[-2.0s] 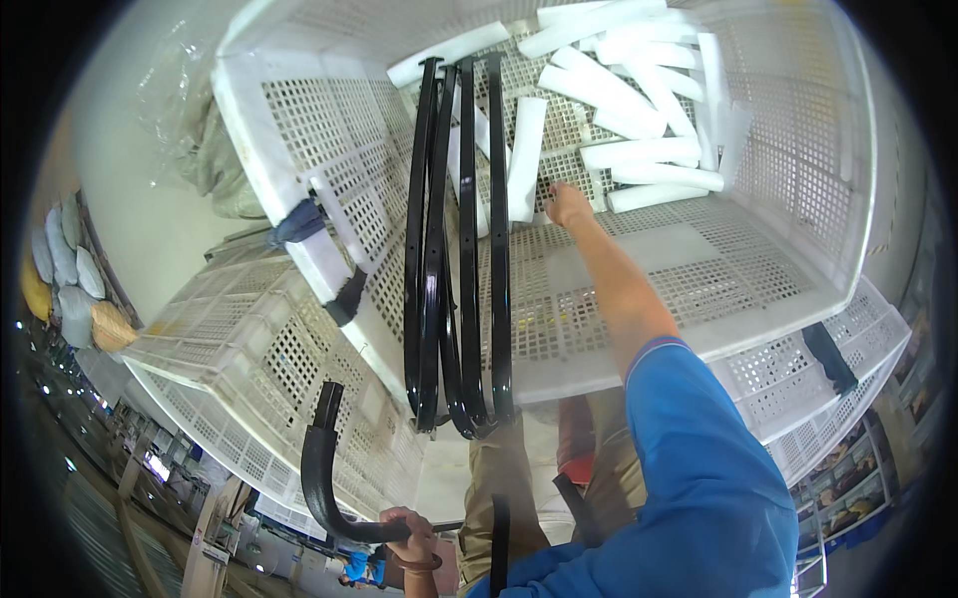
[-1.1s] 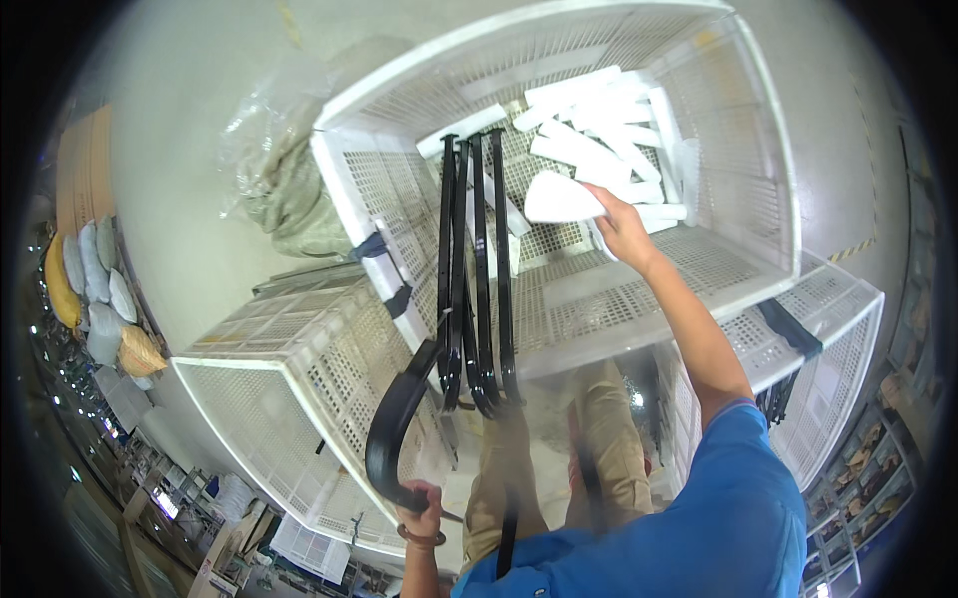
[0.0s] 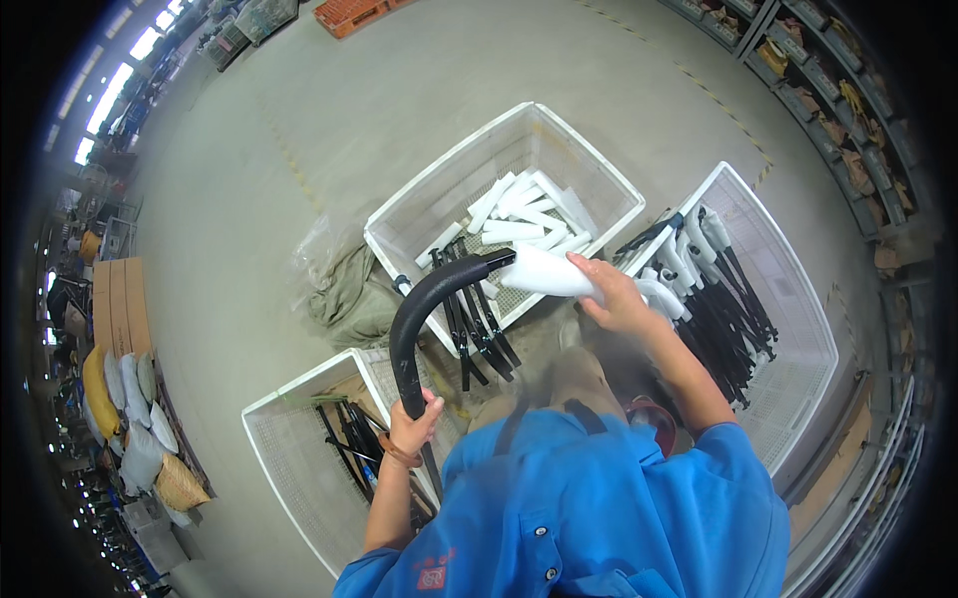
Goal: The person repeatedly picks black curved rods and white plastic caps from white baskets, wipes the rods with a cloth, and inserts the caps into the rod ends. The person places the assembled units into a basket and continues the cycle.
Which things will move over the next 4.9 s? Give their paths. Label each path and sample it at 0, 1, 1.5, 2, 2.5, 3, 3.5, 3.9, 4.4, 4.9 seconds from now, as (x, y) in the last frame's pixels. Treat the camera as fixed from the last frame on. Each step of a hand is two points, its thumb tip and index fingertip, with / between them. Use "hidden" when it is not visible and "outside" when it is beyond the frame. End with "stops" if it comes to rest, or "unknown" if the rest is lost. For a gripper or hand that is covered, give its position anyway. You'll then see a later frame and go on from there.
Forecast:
black curved rod with grip: (409, 381) (502, 365) (539, 360) (518, 444) (489, 359) (701, 334) (657, 342) (664, 355) stops
white foam sleeve: (551, 274) (626, 229) (575, 227) (606, 234) (689, 345) (761, 441) (711, 395) stops
black curved rod: (491, 317) (491, 317) (491, 317) (491, 317) (491, 317) (491, 317) (491, 317) (491, 317) (493, 274) (672, 362)
left hand: (441, 401)/(434, 401) (541, 395)/(534, 403) (584, 394)/(572, 397) (576, 404)/(564, 399) (606, 367)/(608, 349) (639, 291)/(643, 271) (489, 373)/(479, 365) (497, 422)/(490, 419) (456, 484)/(453, 485) (619, 402)/(631, 342)
right hand: (586, 297)/(573, 254) (552, 252)/(537, 242) (624, 244)/(605, 211) (561, 331)/(558, 326) (629, 384)/(627, 345) (750, 404)/(759, 394) (683, 355)/(689, 335) (594, 326)/(587, 320) (508, 302)/(521, 303) (799, 477)/(831, 428)

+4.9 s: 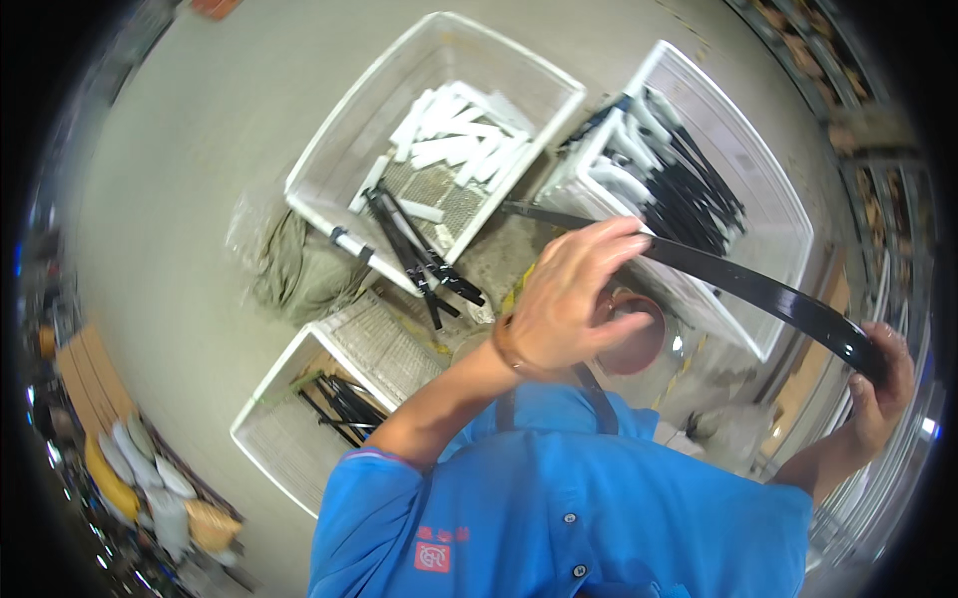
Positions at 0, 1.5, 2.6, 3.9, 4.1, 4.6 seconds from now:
black curved rod: (681, 257) (548, 317) (695, 364) (708, 422) stops
black foam grip tube: hidden (603, 327) (753, 403) (752, 459) (754, 464) (760, 450)
left hand: (626, 314)/(632, 241) (559, 288)/(559, 305) (717, 392)/(705, 385) (719, 450)/(713, 427) (716, 453)/(713, 431) (713, 444)/(708, 424)
right hand: (841, 376)/(864, 321) (604, 337)/(608, 333) (748, 414)/(763, 403) (747, 461)/(730, 450) (755, 456)/(728, 452) (731, 454)/(744, 433)

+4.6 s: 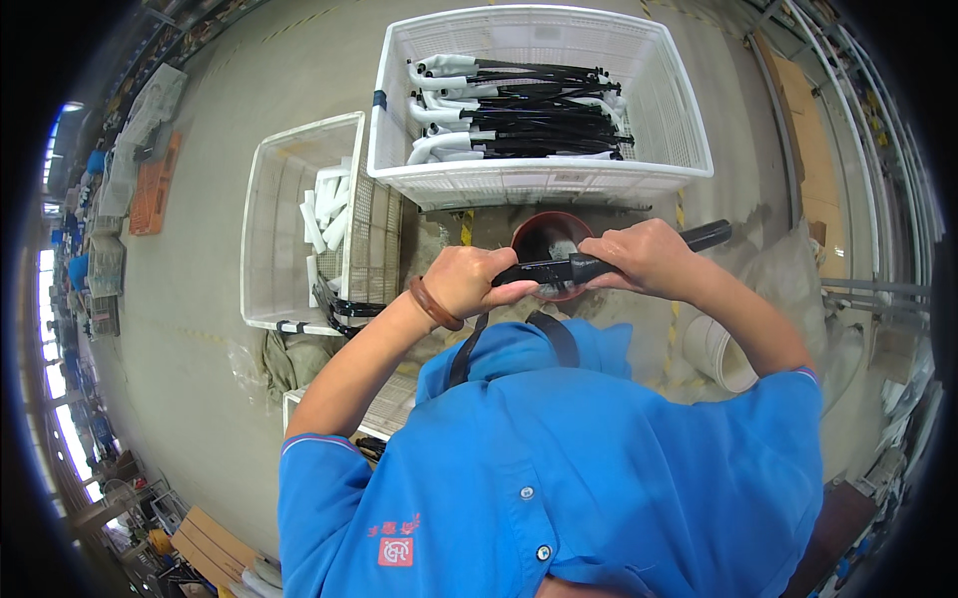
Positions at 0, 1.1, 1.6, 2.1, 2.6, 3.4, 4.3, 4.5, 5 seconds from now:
black curved rod: (521, 272) (473, 269) (416, 315) (293, 322) (339, 416) (374, 408) (297, 361) (260, 375) (221, 374)
black foam grip tube: (651, 254) (602, 117) (437, 209) (282, 246) (316, 401) (355, 425) (275, 339) (230, 353) (191, 344)
white foam sleeve: hidden hidden hidden hidden (314, 230) (341, 252) (248, 266) (219, 276) (204, 259)
left hand: (528, 292)/(495, 274) (498, 324)/(488, 319) (439, 311)/(440, 318) (301, 301)/(301, 308) (347, 402)/(347, 407) (378, 391)/(385, 398) (298, 342)/(299, 350) (260, 352)/(264, 360) (218, 350)/(227, 358)
right hand: (596, 288)/(588, 250) (581, 142)/(589, 115) (426, 290)/(422, 285) (288, 270)/(286, 267) (353, 235)/(354, 235) (349, 260)/(355, 261) (221, 286)/(227, 297) (197, 303)/(199, 291) (187, 252)/(164, 257)

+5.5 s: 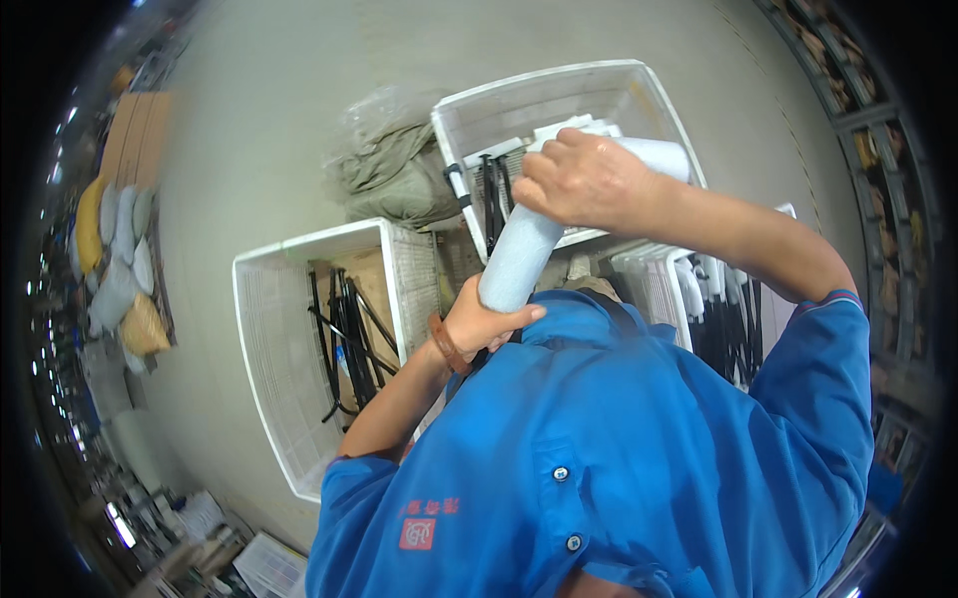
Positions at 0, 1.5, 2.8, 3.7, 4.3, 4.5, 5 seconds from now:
black curved rod: (482, 353) (677, 325) hidden (687, 354) (687, 354) (687, 354) hidden
white foam sleeve: (551, 202) hidden hidden (693, 412) stops
black curved rod: (509, 213) (509, 213) (717, 327) (537, 310) (540, 314) (568, 331) (658, 400)
black foam grip tube: hidden hidden hidden (598, 393) (601, 398) (613, 428) (676, 501)
left hand: (542, 307)/(526, 301) (521, 287)/(513, 279) (528, 299)/(533, 281) (583, 296)/(573, 298) (586, 306)/(582, 315) (598, 349)/(592, 343) (677, 452)/(680, 439)
right hand: (551, 191)/(537, 180) (698, 333)/(700, 325) (761, 466)/(784, 459) (588, 404)/(596, 396) (593, 406)/(598, 405) (607, 435)/(615, 432) (665, 505)/(685, 499)

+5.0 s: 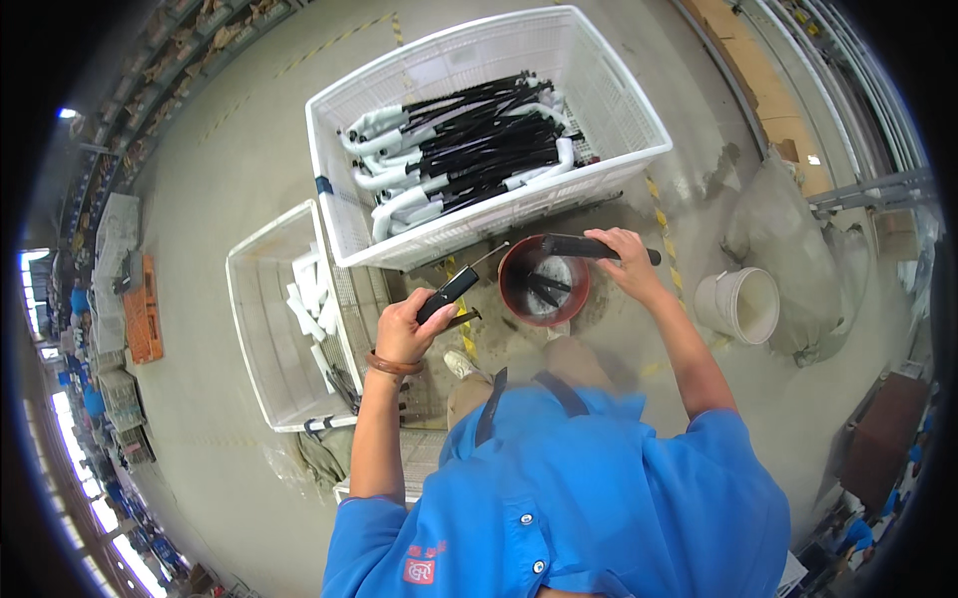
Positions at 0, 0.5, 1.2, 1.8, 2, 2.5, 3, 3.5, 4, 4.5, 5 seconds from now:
black curved rod: (437, 300) (493, 302) (508, 312) (457, 300) (470, 333) (466, 403) (351, 459) (335, 480) (390, 496) (411, 488) (363, 478)
black foam grip tube: (596, 248) (606, 245) (615, 264) (656, 138) (616, 153) (456, 276) (329, 389) (289, 419) (369, 485) (415, 503) (355, 467)
white foam sleeve: (381, 372) (381, 372) (381, 372) (381, 372) (381, 372) (381, 372) (381, 372) (381, 372) (381, 372) (381, 372) (310, 343)
left hand: (450, 308)/(437, 303) (521, 309)/(496, 295) (542, 333)/(501, 306) (468, 361)/(453, 346) (502, 379)/(492, 378) (496, 386)/(497, 386) (363, 440)/(363, 437) (320, 475)/(337, 466) (387, 502)/(392, 489) (413, 505)/(417, 485) (360, 492)/(373, 471)
right hand: (604, 263)/(592, 235) (612, 257)/(591, 232) (547, 307)/(541, 278) (608, 174)/(622, 149) (589, 182)/(596, 154) (474, 369)/(466, 365) (325, 374)/(318, 374) (314, 451)/(311, 453) (361, 323)/(362, 323) (397, 372)/(402, 365) (311, 340)/(316, 342)

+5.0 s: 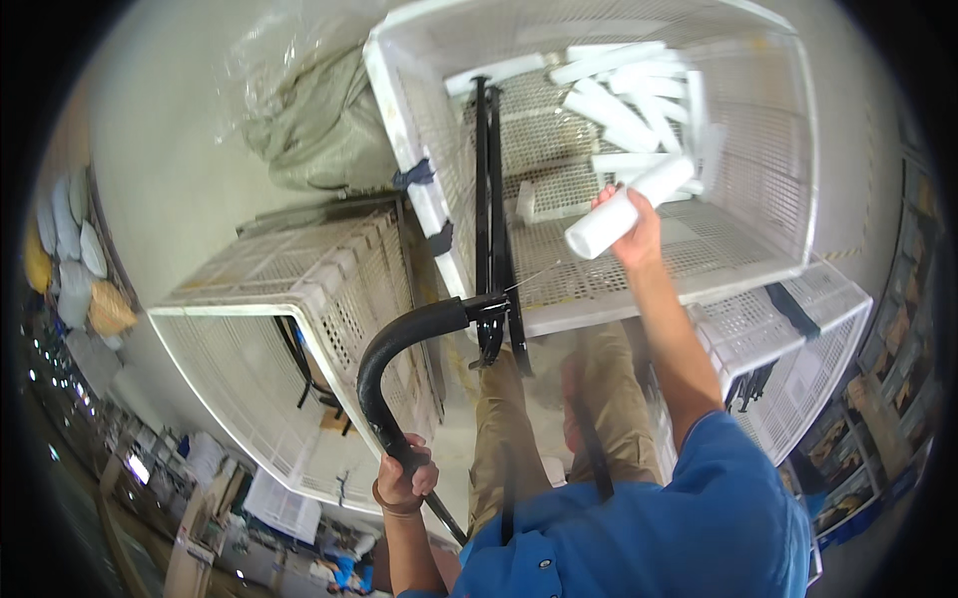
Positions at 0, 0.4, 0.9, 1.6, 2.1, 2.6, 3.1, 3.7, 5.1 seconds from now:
black curved rod: (407, 457) (401, 494) (381, 561) (420, 592) outside outside outside (764, 486) hidden
black foam grip tube: (377, 353) (378, 354) (357, 502) (456, 597) outside hidden hidden hidden hidden
white foam sleeve: (629, 206) (686, 299) (735, 387) (748, 453) outside outside outside (715, 551) hidden
black curved rod: (497, 217) (497, 217) hidden hidden hidden hidden hidden hidden (558, 254)
left hand: (381, 464)/(416, 442) (378, 503)/(413, 467) (365, 569)/(394, 530) outside/(446, 565) outside outside outside (737, 524)/(754, 526) (383, 451)/(378, 443)
right hand: (627, 193)/(613, 189) (707, 262)/(679, 241) (764, 371)/(743, 323) (768, 444)/(761, 410) outside outside outside (702, 521)/(719, 509) (575, 349)/(586, 347)

